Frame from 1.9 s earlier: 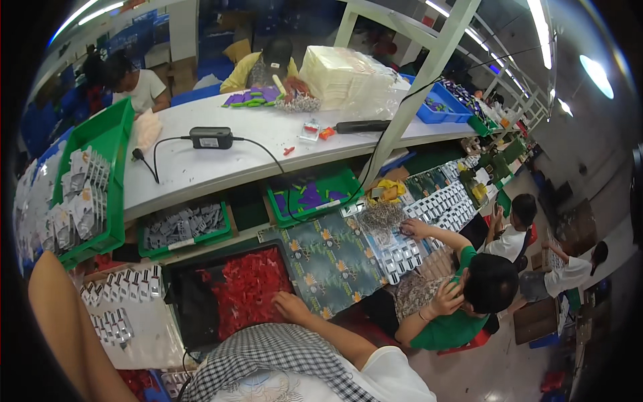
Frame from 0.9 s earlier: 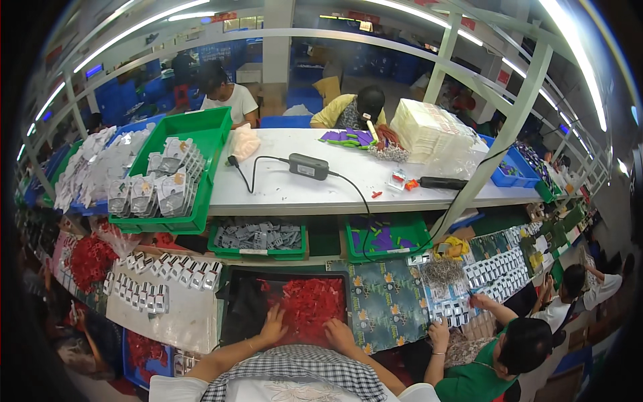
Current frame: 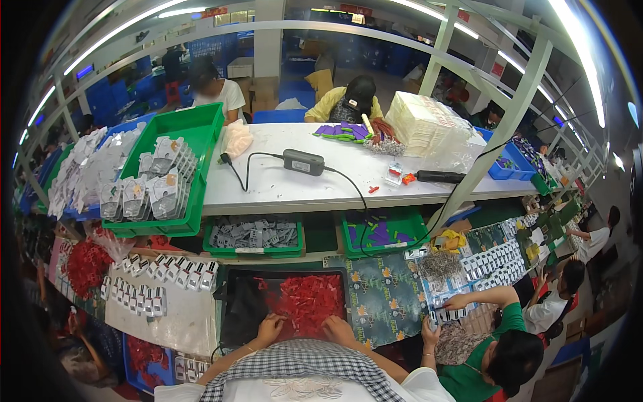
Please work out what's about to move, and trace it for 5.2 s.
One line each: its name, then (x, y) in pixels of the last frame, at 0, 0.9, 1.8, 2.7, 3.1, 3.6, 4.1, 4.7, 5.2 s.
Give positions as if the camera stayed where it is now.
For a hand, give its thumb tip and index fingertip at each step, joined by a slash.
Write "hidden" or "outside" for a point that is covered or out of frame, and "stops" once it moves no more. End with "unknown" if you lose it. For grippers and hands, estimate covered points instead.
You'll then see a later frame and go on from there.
left hand: (282, 323)/(285, 318) (286, 324)/(285, 321) (289, 335)/(290, 325) (287, 330)/(286, 323) (287, 327)/(283, 323) (289, 330)/(286, 322) (281, 334)/(281, 326) (297, 331)/(297, 320) (285, 340)/(283, 333)

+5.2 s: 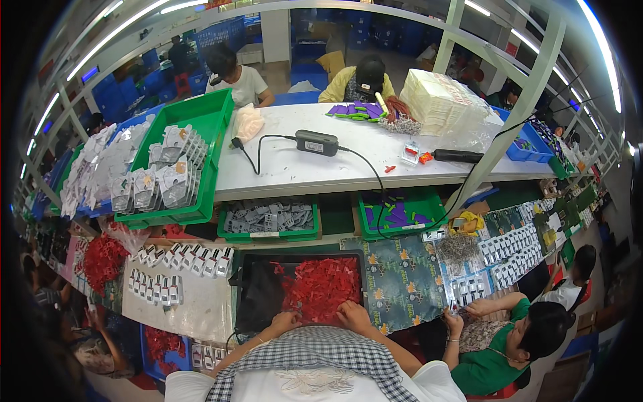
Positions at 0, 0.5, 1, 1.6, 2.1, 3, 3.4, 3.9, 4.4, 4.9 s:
white toy car body: hidden hidden (418, 300) (408, 298) (356, 285) (301, 300) (317, 299) (314, 301) stops
left hand: (301, 325)/(299, 318) (301, 324)/(298, 317) (301, 323)/(298, 316) (303, 318)/(301, 311) (325, 313)/(331, 294) (303, 293)/(306, 291) (314, 286)/(322, 285) (314, 291)/(320, 289) stops

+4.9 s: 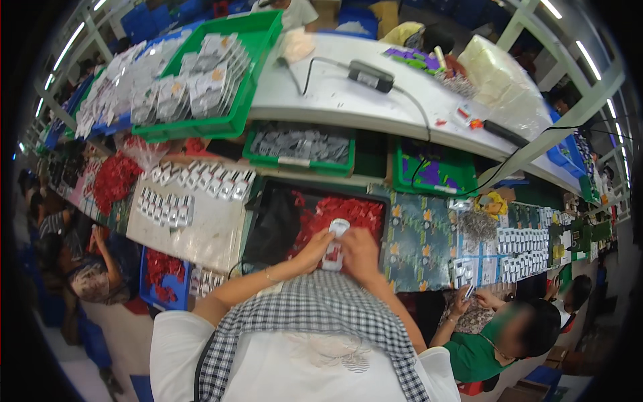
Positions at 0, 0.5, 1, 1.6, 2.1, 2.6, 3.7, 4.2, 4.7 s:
white toy car body: (336, 244) (334, 242) (335, 246) (334, 248) (336, 246) (334, 247) (333, 248) (231, 209) (222, 220)
left hand: (333, 233)/(340, 233) (334, 231)/(342, 231) (337, 234)/(343, 236) (338, 239)/(343, 238) (341, 241)/(346, 241) (343, 241)/(346, 238) (340, 247)/(342, 244) (242, 215)/(235, 207) (225, 232)/(222, 221)
right hand: (345, 245)/(342, 240) (341, 257)/(338, 248) (341, 249)/(342, 244) (340, 252)/(340, 248) (344, 249)/(346, 246) (346, 246)/(352, 235) (345, 246)/(350, 233) (366, 249)/(369, 240) (409, 274)/(416, 266)

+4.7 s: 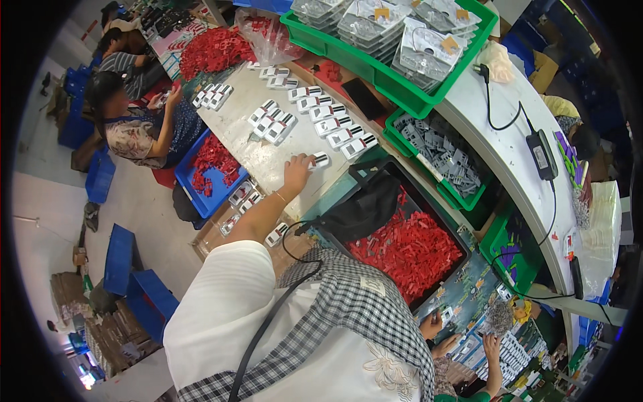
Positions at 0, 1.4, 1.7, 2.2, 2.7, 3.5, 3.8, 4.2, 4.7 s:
white toy car body: (315, 162) (285, 136) stops
white toy car body: (445, 317) (405, 280) (378, 247) (414, 273) (410, 275) (412, 276) (409, 275) (409, 273) (386, 255)
left hand: (307, 172)/(311, 160) (394, 276)/(408, 275) (382, 239)/(382, 236) (415, 252)/(418, 258) (412, 257)/(417, 260) (413, 263)/(415, 266) (409, 266)/(412, 265) (409, 266)/(412, 261) (388, 249)/(390, 244)
right hand: (429, 316)/(437, 314) (407, 285)/(409, 279) (422, 271)/(427, 269) (413, 276)/(416, 271) (405, 274)/(410, 271) (409, 271)/(419, 269) (414, 270)/(431, 263) (412, 265)/(423, 257) (394, 252)/(401, 242)

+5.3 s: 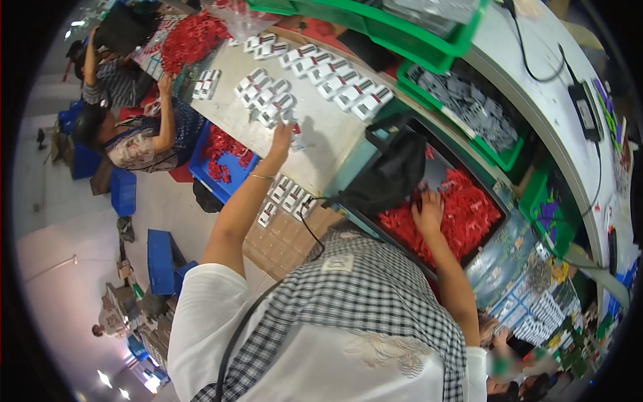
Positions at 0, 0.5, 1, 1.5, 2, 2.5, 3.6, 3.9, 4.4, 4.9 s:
white toy car body: (294, 133) (292, 103) (276, 99) stops
white toy car body: hidden hidden (484, 279) (478, 275) (449, 253) (437, 237) (450, 250) stops
left hand: (291, 124)/(292, 122) (296, 114)/(298, 96) (321, 104)/(324, 89) (423, 222)/(437, 218) (444, 263)/(461, 264) (440, 217)/(440, 221) (452, 229)/(453, 236) (449, 227)/(450, 235) (452, 231)/(453, 239) (448, 239)/(450, 237)
right hand: (413, 204)/(420, 191) (398, 235)/(403, 222) (447, 248)/(452, 235) (461, 276)/(478, 281) (447, 268)/(443, 259) (472, 234)/(477, 227) (436, 255)/(437, 247) (435, 253)/(435, 248) (445, 247)/(449, 244) (451, 242)/(470, 230)

